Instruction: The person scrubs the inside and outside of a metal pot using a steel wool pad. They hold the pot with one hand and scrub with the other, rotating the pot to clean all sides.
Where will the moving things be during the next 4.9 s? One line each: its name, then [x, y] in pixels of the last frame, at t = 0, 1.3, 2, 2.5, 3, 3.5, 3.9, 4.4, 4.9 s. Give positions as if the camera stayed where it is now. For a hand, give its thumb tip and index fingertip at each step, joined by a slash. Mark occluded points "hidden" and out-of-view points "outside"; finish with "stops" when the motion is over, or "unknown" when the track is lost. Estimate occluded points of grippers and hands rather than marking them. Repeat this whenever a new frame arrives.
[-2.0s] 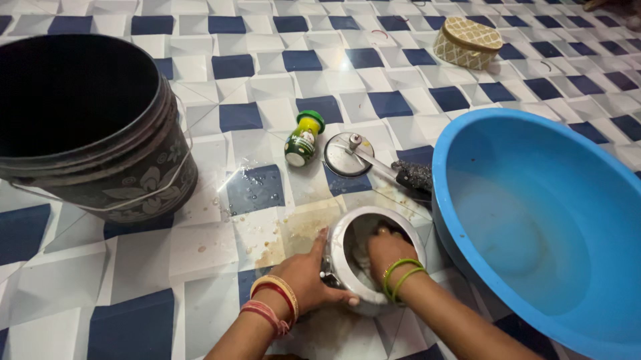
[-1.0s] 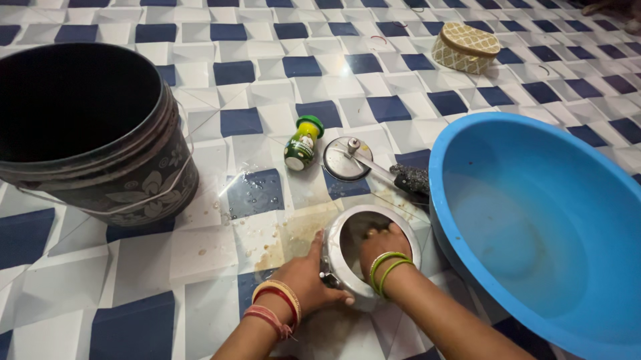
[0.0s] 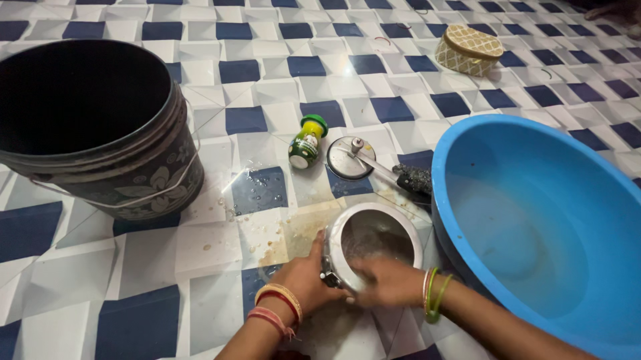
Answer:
metal pressure cooker pot with black handle: [373, 254] [347, 258] [342, 280] [339, 277] [339, 276] [323, 259] [323, 249] [328, 260] [327, 264]
left hand: [348, 300]/[315, 225] [321, 244]/[306, 211] [313, 248]/[324, 226] [310, 245]/[321, 221] [320, 242]/[326, 221] [299, 224]/[304, 203] [300, 223]/[302, 200] [305, 231]/[308, 208] [315, 230]/[316, 215]
right hand: [361, 300]/[348, 277] [314, 303]/[324, 284] [346, 346]/[347, 307] [339, 339]/[351, 310] [356, 312]/[346, 303] [314, 317]/[322, 286] [292, 295]/[300, 279] [279, 309]/[300, 294] [317, 326]/[334, 310]

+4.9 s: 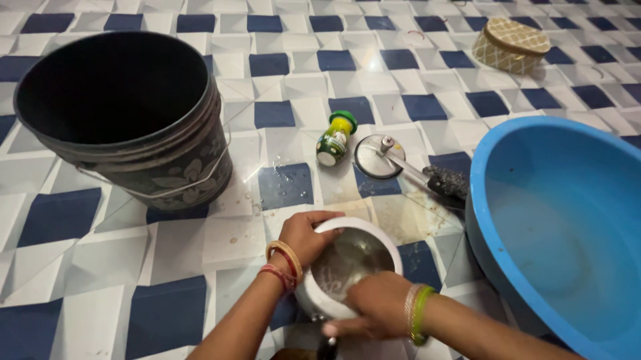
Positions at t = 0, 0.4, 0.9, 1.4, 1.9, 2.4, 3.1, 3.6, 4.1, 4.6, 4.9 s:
metal pressure cooker pot with black handle: [351, 268] [358, 243] [363, 274] [373, 274] [376, 272] [377, 272] [377, 268] [380, 266] [381, 269] stops
left hand: [339, 233]/[340, 218] [329, 232]/[314, 201] [315, 230]/[301, 229] [339, 285]/[328, 232] [346, 279]/[337, 226] [345, 278]/[337, 226] [345, 275]/[334, 225] [348, 275]/[340, 220] [350, 278]/[340, 226] stops
right hand: [339, 330]/[356, 314] [352, 302]/[348, 285] [352, 323]/[347, 312] [361, 290]/[360, 271] [361, 274]/[371, 261] [355, 273]/[366, 258] [361, 288]/[354, 284] [372, 293]/[368, 289] [368, 269]/[369, 252] [361, 259]/[358, 243] [362, 288]/[343, 280]

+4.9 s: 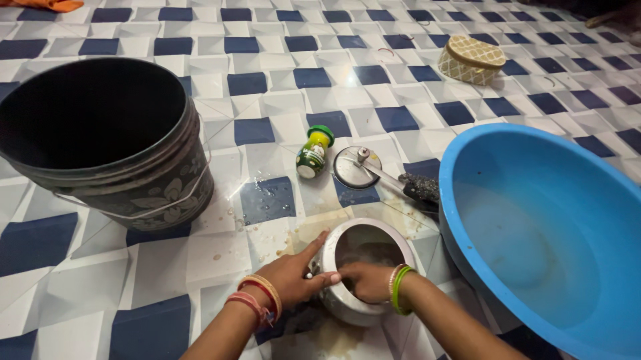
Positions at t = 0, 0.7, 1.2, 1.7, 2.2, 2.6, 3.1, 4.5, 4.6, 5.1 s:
metal pressure cooker pot with black handle: [366, 270] [366, 269] [366, 259] [366, 252] [369, 257] [370, 255] [377, 262] [379, 261] stops
beige scrubbing pad: [353, 249] [344, 241] [338, 254] hidden hidden hidden hidden [365, 257] hidden hidden
left hand: [336, 279]/[325, 227] [338, 279]/[325, 226] [336, 281]/[323, 218] [331, 277]/[319, 218] [335, 281]/[323, 221] [340, 280]/[323, 221] [345, 285]/[332, 225] [349, 281]/[334, 223] stops
right hand: [352, 287]/[332, 280] [345, 269]/[334, 239] [342, 270]/[331, 259] [336, 250]/[350, 273] [350, 267]/[357, 278] [348, 247]/[353, 267] [373, 293]/[352, 296] [376, 262]/[377, 250] [371, 260]/[369, 247] [377, 271]/[380, 254]

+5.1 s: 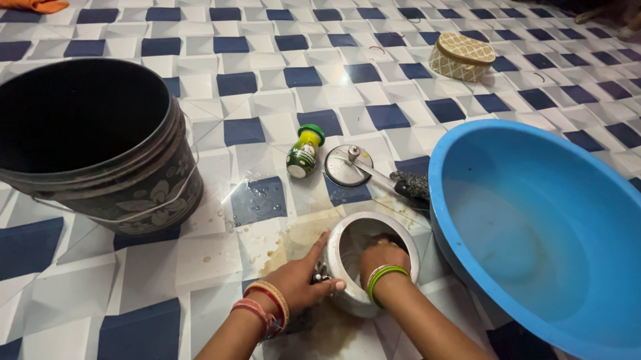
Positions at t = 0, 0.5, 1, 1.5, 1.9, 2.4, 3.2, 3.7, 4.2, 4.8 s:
beige scrubbing pad: hidden hidden hidden hidden hidden hidden [355, 267] [359, 276] [360, 268] [348, 282]
right hand: [367, 276]/[371, 259] [355, 274]/[348, 261] [348, 282]/[332, 276] [347, 282]/[324, 259] [347, 283]/[346, 258] [341, 276]/[344, 271] [349, 284]/[336, 260] [366, 291]/[346, 270] [375, 283]/[366, 264] [349, 308]/[355, 280]

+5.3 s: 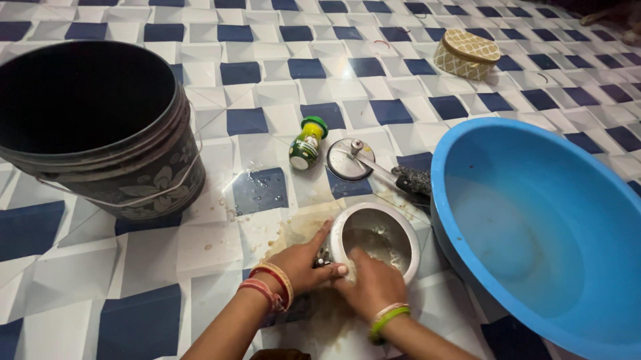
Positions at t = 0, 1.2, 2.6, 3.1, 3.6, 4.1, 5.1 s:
metal pressure cooker pot with black handle: [374, 251] [350, 264] [353, 271] [339, 273] [336, 271] [340, 270] [333, 267]
left hand: [345, 272]/[330, 215] [314, 246]/[321, 216] [330, 236]/[344, 220] [299, 244]/[317, 222] [306, 241]/[321, 220] [310, 235]/[325, 215] [303, 233]/[320, 214]
right hand: [335, 286]/[353, 266] [337, 316]/[357, 287] [302, 322]/[324, 301] [298, 328]/[320, 302] [299, 321]/[323, 301] [290, 312]/[318, 302] [286, 316]/[310, 297]

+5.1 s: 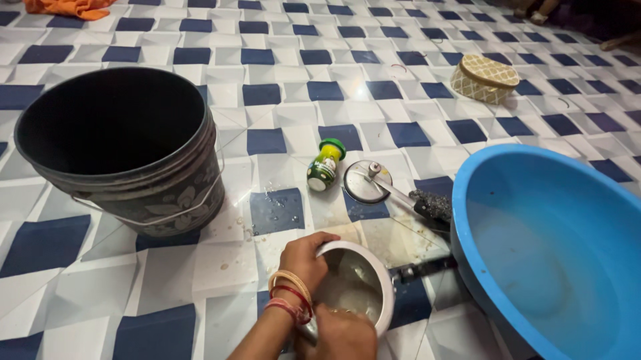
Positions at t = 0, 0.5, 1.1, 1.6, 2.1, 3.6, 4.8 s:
metal pressure cooker pot with black handle: [347, 291] [336, 270] [338, 274] [340, 290] [343, 282] [372, 274] [372, 273]
beige scrubbing pad: hidden hidden hidden hidden hidden [323, 270] [327, 254]
left hand: [318, 255]/[335, 237] [302, 244]/[315, 221] [312, 245]/[322, 226] [325, 254]/[330, 240] [310, 253]/[321, 233] [320, 307]/[313, 272] [325, 303]/[309, 282]
right hand: [299, 339]/[323, 321] [291, 328]/[308, 301] [291, 341]/[315, 305] [317, 355]/[333, 322] [306, 349]/[325, 312] [332, 288]/[332, 262] [337, 272]/[328, 247]

